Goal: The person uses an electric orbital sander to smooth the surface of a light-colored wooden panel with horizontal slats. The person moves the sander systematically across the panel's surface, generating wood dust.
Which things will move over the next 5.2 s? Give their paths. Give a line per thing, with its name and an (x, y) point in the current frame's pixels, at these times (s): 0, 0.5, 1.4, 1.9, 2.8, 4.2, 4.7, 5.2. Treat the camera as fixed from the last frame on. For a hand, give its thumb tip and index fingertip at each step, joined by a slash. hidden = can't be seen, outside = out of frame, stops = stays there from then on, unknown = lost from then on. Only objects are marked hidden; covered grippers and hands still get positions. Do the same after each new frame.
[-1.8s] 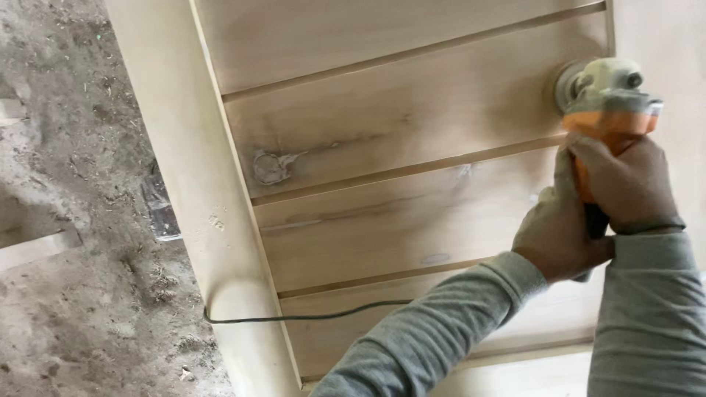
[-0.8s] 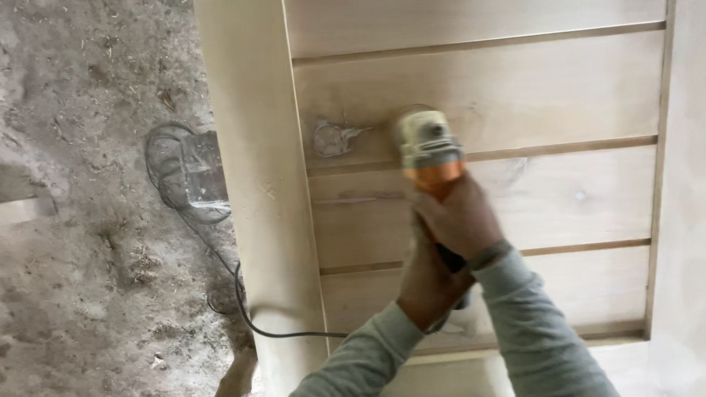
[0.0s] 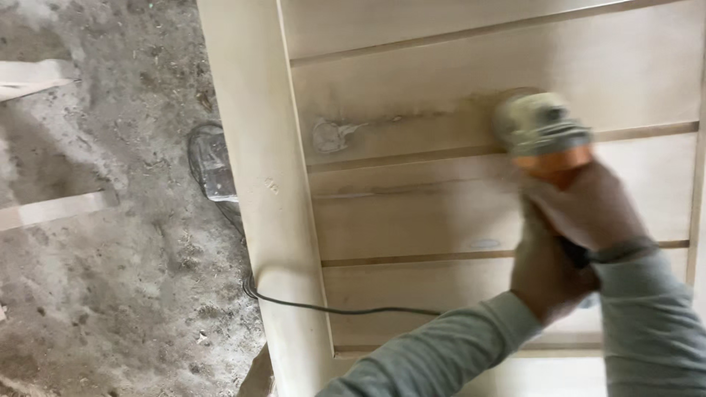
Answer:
orange and gray corded electric sander: (550, 158) (477, 164) (424, 178) (572, 160) (416, 226) (355, 311) (425, 302) (515, 289)
left hand: (572, 219)/(587, 196) (518, 263)/(449, 195) (509, 256)/(477, 217) (648, 258)/(567, 195) (448, 323)/(396, 252) (407, 390)/(375, 340) (492, 391)/(446, 331) (589, 383)/(550, 331)
right hand: (529, 184)/(558, 167) (459, 188)/(481, 180) (418, 203)/(438, 178) (550, 185)/(572, 171) (399, 248)/(422, 242) (338, 334)/(371, 318) (410, 325)/(439, 302) (501, 312)/(527, 287)

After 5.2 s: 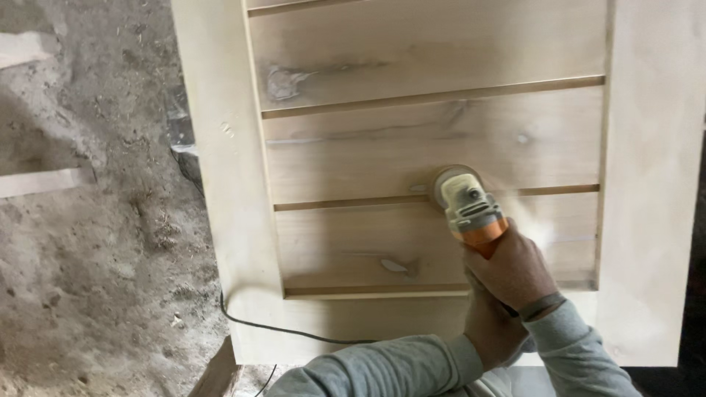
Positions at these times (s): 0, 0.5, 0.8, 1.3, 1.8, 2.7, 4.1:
orange and gray corded electric sander: (481, 229) (562, 214) (550, 143) (552, 206) (501, 228) (336, 236) (442, 226)
left hand: (548, 311)/(514, 269) (582, 303)/(532, 232) (563, 239)/(526, 171) (576, 302)/(531, 226) (519, 322)/(476, 238) (366, 312)/(332, 257) (488, 309)/(455, 253)
right hand: (467, 249)/(492, 228) (542, 226)/(563, 216) (528, 159)/(547, 158) (533, 218)/(556, 213) (475, 235)/(493, 229) (316, 252)/(343, 234) (423, 242)/(454, 229)

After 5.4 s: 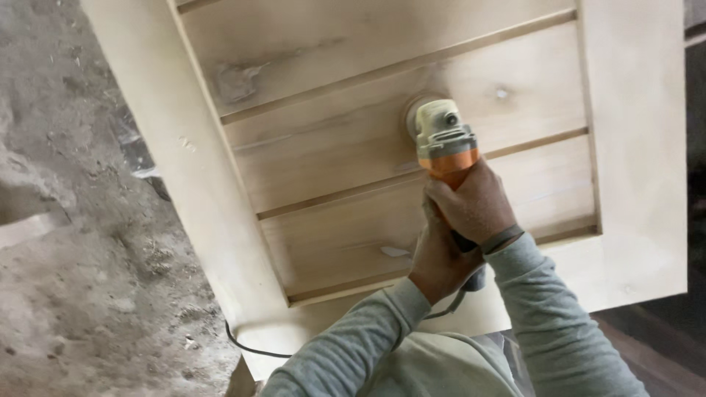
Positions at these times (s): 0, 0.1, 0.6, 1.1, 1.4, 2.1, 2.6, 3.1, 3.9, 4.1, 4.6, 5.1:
orange and gray corded electric sander: (449, 159) (426, 168) (323, 201) (502, 173) (577, 157) (473, 144) (326, 177) (487, 126) (537, 66) (496, 78) (404, 110) (358, 143)
left hand: (495, 244)/(446, 193) (473, 249)/(432, 202) (402, 261)/(371, 234) (563, 259)/(539, 222) (615, 252)/(565, 194) (516, 225)/(472, 177) (405, 240)/(378, 217) (559, 209)/(523, 170) (576, 164)/(511, 102) (544, 170)/(482, 114) (458, 190)/(411, 142) (432, 206)/(402, 176)
right hand: (433, 181)/(450, 169) (410, 190)/(429, 173) (328, 229)/(351, 203) (482, 194)/(511, 177) (552, 171)/(566, 165) (456, 163)/(472, 147) (338, 199)/(356, 177) (470, 153)/(495, 132) (519, 90)/(520, 87) (478, 105)/(487, 100) (392, 136)/(413, 120) (356, 166)/(373, 143)

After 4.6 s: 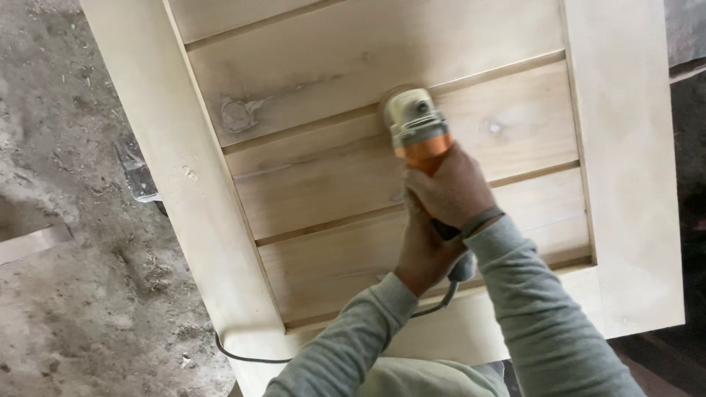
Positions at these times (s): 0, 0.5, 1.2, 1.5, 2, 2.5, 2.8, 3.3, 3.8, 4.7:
orange and gray corded electric sander: (424, 146) (376, 176) (578, 149) (602, 131) (490, 161) (393, 177) (325, 184) (300, 197) (397, 182) (306, 191)
left hand: (480, 230)/(430, 177) (451, 243)/(420, 210) (620, 245)/(550, 179) (621, 240)/(552, 146) (529, 256)/(462, 182) (428, 262)/(378, 202) (369, 258)/(325, 209) (352, 263)/(325, 222) (451, 260)/(418, 216) (350, 264)/(317, 218)
right hand: (412, 171)/(432, 155) (374, 201)/(391, 177) (552, 170)/(567, 164) (568, 150)/(573, 145) (464, 181)/(473, 179) (377, 198)/(397, 189) (314, 204)/(340, 186) (287, 217)/(315, 196) (384, 203)/(412, 181) (291, 212)/(318, 192)

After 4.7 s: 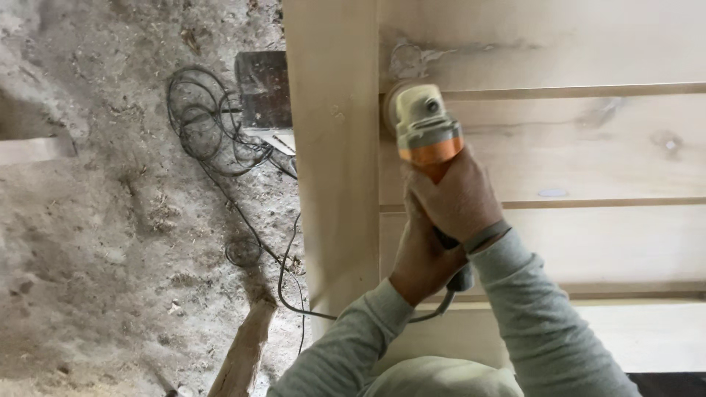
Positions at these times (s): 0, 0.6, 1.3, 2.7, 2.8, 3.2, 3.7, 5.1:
orange and gray corded electric sander: (431, 149) (476, 175) (632, 187) (425, 220) (435, 221) (506, 221) (667, 220) (433, 217)
left hand: (480, 239)/(428, 182) (523, 263)/(499, 217) (671, 288)/(600, 206) (483, 291)/(457, 256) (496, 292)/(473, 257) (565, 310)/(531, 259) (657, 322)/(613, 222) (480, 307)/(432, 238)
right hand: (412, 169)/(439, 153) (459, 194)/(492, 179) (603, 197)/(615, 198) (419, 241)/(447, 219) (427, 241)/(456, 219) (495, 244)/(520, 222) (632, 227)/(636, 223) (414, 233)/(448, 218)

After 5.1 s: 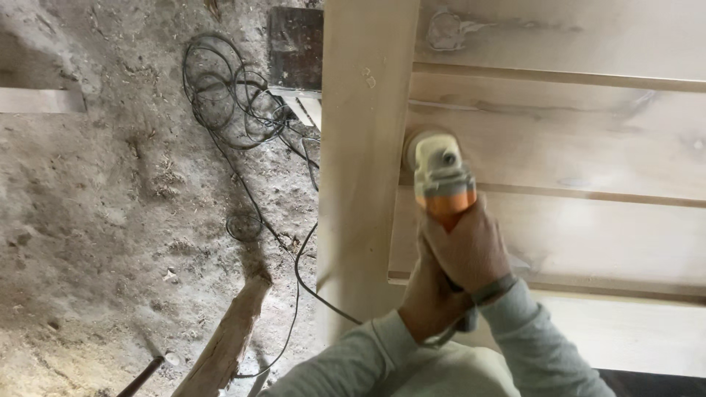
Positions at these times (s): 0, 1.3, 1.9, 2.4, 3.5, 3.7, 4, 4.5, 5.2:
orange and gray corded electric sander: (446, 200) (590, 237) outside (683, 251) (434, 237) (415, 231) (407, 236) (549, 257) (513, 246)
left hand: (488, 290)/(442, 222) (640, 334)/(591, 270) outside/(685, 234) (687, 351)/(638, 249) (462, 327)/(421, 256) (445, 320)/(408, 256) (445, 320)/(427, 275) (579, 354)/(545, 294) (532, 337)/(488, 258)
right hand: (425, 214)/(460, 204) (574, 254)/(601, 239) (694, 230)/(699, 229) (650, 256)/(651, 251) (414, 256)/(437, 244) (396, 251)/(422, 236) (394, 259)/(422, 243) (528, 272)/(538, 272) (492, 258)/(508, 250)

